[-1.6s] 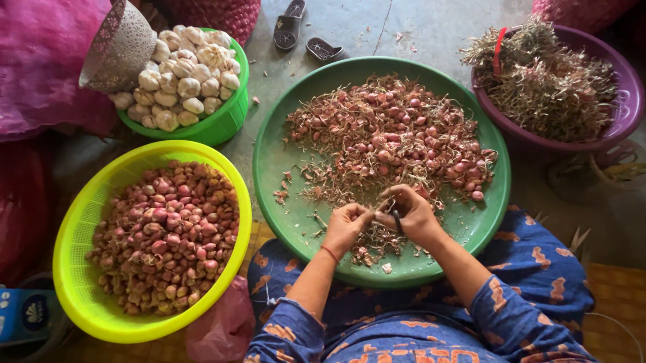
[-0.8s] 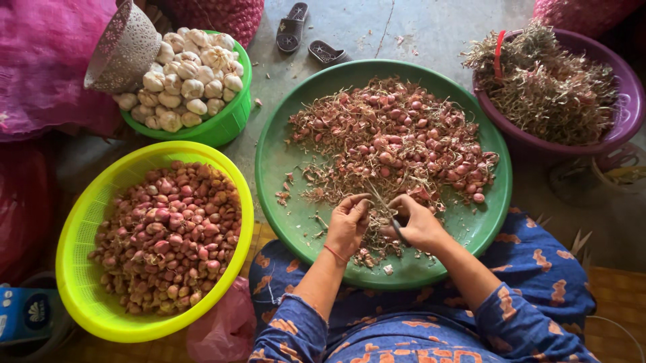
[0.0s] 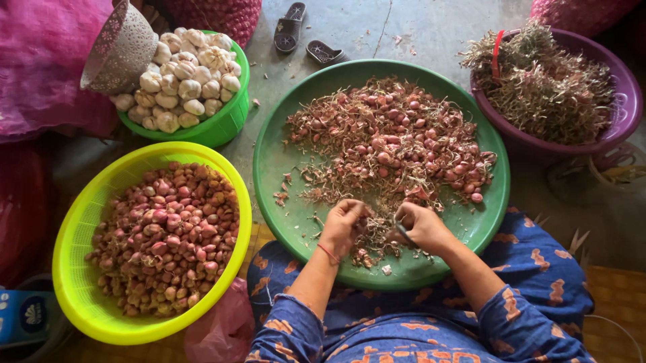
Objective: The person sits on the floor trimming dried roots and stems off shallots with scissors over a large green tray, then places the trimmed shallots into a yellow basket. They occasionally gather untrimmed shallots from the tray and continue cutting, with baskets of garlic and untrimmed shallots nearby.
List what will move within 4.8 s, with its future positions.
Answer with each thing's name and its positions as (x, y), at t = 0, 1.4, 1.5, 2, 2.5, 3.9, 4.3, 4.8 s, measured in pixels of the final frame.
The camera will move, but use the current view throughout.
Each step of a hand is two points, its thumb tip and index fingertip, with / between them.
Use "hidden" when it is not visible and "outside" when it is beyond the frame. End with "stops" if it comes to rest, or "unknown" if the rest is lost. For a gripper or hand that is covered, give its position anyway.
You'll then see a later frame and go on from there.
black-handled scissors: (398, 225) (387, 209) (390, 209) (398, 208) (390, 209) (407, 202) (397, 205) (397, 210)
handful of pink shallots: (362, 217) (358, 198) (358, 198) (363, 199) (359, 202) (365, 171) (365, 191) (364, 200)
left hand: (361, 203)/(360, 205) (371, 195)/(369, 192) (372, 198)/(370, 193) (360, 192)/(363, 178) (366, 198)/(366, 193) (372, 171)/(370, 162) (377, 191)/(373, 188) (373, 199)/(372, 195)
right hand: (386, 235)/(396, 222) (383, 229)/(393, 214) (386, 228)/(396, 216) (393, 228)/(401, 213) (386, 229)/(396, 214) (398, 217)/(407, 205) (391, 224)/(403, 206) (393, 226)/(402, 213)

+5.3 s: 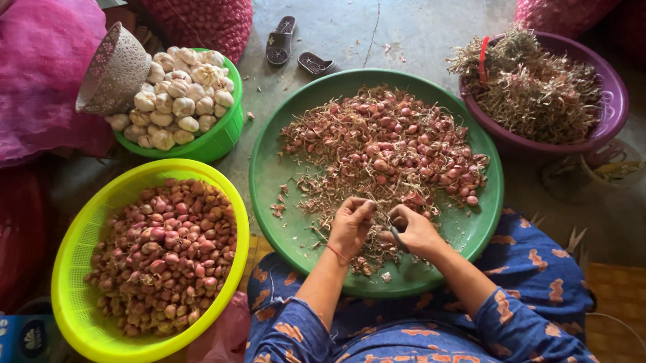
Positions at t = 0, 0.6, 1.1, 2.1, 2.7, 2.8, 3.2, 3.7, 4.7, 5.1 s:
black-handled scissors: (392, 228) (376, 197) (378, 205) (381, 171) (389, 198) (397, 192) (387, 224) (399, 212) (391, 210) (386, 210)
handful of pink shallots: (366, 212) (357, 209) (358, 209) (348, 201) (360, 210) (360, 210) (364, 216) (371, 214) (369, 223) (369, 223)
left hand: (368, 201)/(365, 200) (355, 198)/(354, 190) (357, 198)/(357, 195) (351, 193)/(354, 186) (365, 204)/(368, 199) (358, 204)/(361, 198) (362, 206)/(363, 201) (366, 209)/(370, 202) (368, 216)/(370, 210) (365, 217)/(368, 209)
right hand: (381, 237)/(388, 221) (371, 214)/(381, 199) (376, 219)/(385, 204) (366, 174)/(370, 157) (375, 199)/(380, 179) (380, 198)/(387, 179) (380, 242)/(392, 223) (383, 226)/(394, 203) (384, 218)/(391, 199) (380, 220)/(388, 199)

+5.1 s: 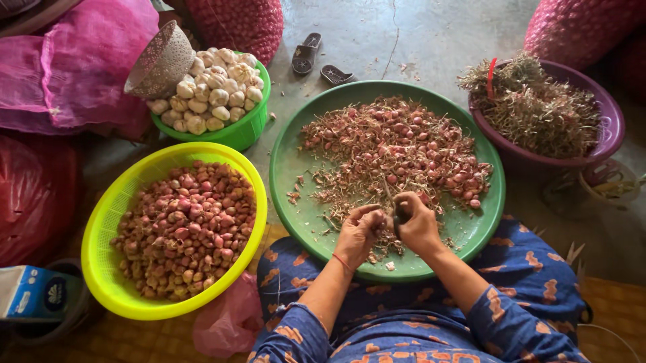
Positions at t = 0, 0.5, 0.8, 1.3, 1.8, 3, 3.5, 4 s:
black-handled scissors: (394, 209) (399, 208) (387, 207) (387, 191) (444, 204) (405, 229) (412, 240) (444, 201)
pile of dry shallot trimmings: (387, 243) (387, 243) (387, 243) (387, 243) (357, 223) (324, 215) stops
left hand: (373, 214)/(376, 207) (372, 217)/(373, 211) (370, 212)/(371, 214) (286, 193)/(256, 172) (378, 248)/(376, 217) (378, 212)/(380, 210) (385, 220)/(386, 218) (378, 216)/(379, 214)
right hand: (387, 218)/(396, 199) (384, 213)/(393, 194) (375, 217)/(380, 196) (376, 195)/(388, 178) (431, 210)/(441, 195) (401, 248)/(412, 230) (404, 251)/(410, 241) (438, 213)/(446, 200)

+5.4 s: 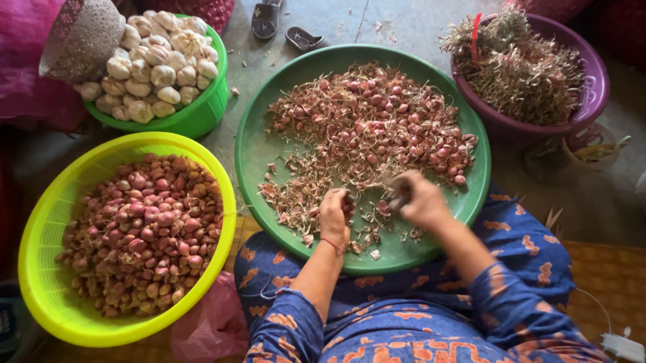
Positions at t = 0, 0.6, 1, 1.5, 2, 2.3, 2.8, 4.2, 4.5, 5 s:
black-handled scissors: (397, 189) (378, 177) (381, 187) (387, 208) (383, 185) (392, 186) (387, 186) (385, 209) (380, 211) (382, 191)
handful of pink shallots: (346, 205) (339, 200) (363, 199) (361, 200) (341, 204) (357, 199) (359, 199) (347, 201) (351, 201) (341, 206)
left hand: (340, 192)/(345, 190) (345, 189)/(346, 184) (367, 194)/(368, 189) (367, 193)/(361, 191) (337, 189)/(339, 185) (361, 193)/(362, 187) (370, 196)/(367, 188) (351, 190)/(345, 185) (357, 192)/(351, 189) (335, 183)/(334, 191)
right hand: (392, 205)/(397, 183) (384, 181)/(382, 164) (373, 197)/(377, 176) (379, 223)/(389, 208) (383, 196)/(384, 178) (374, 192)/(379, 173) (373, 191)/(376, 177) (375, 223)/(385, 205) (370, 223)/(380, 211) (384, 204)/(383, 183)

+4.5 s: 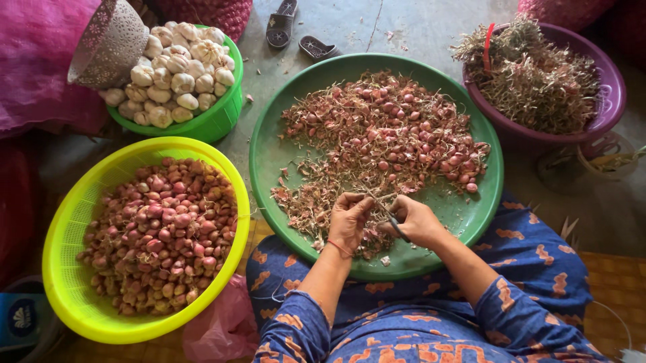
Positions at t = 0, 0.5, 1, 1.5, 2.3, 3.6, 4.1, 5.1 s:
black-handled scissors: (391, 218) (393, 198) (383, 176) (391, 194) (402, 215) (399, 214) (396, 215) (351, 194)
handful of pink shallots: (361, 207) (352, 212) (349, 206) (364, 205) (362, 208) (368, 207) (364, 208) (331, 207)
left hand: (368, 198)/(362, 195) (346, 188)/(345, 196) (355, 191)/(357, 190) (370, 197)/(371, 191) (378, 204)/(371, 200) (372, 199)/(371, 199) (370, 202)/(370, 201) (324, 187)/(324, 196)
right hand: (381, 229)/(390, 217) (395, 210)/(394, 190) (395, 180)/(387, 162) (377, 197)/(385, 179) (394, 231)/(400, 216) (393, 229)/(396, 214) (390, 229)/(395, 217) (361, 200)/(357, 182)

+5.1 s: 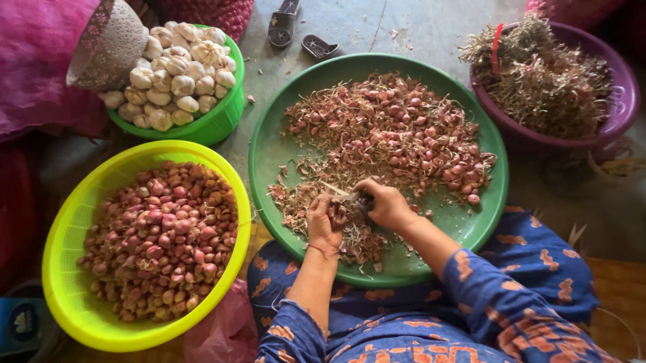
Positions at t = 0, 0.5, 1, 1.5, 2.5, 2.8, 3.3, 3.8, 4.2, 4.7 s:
black-handled scissors: (354, 199) (384, 191) (381, 212) (393, 213) (397, 210) (389, 204) (348, 186) (425, 171) (379, 167) (397, 180)
handful of pink shallots: (334, 212) (354, 206) (350, 205) (346, 206) (359, 207) (348, 214) hidden hidden hidden hidden
pile of dry shallot trimmings: (304, 207) (304, 207) (304, 207) (304, 207) (304, 207) (304, 207) (304, 207) (327, 202) (292, 189) (294, 193)
left hand: (326, 191)/(326, 200) (363, 200)/(362, 193) (357, 197)/(356, 194) (355, 196)/(351, 193) (368, 204)/(367, 195) (330, 191)/(348, 192) (182, 188)/(152, 189) (394, 237)/(395, 203) (352, 188)/(343, 165) (373, 194)/(374, 192)
right hand: (364, 205)/(360, 186) (370, 194)/(376, 176) (372, 230)/(384, 211) (383, 226)/(391, 212) (385, 221)/(392, 208) (374, 217)/(375, 196) (337, 199)/(337, 177) (409, 176)/(413, 161) (384, 174)/(385, 158) (380, 189)/(384, 173)

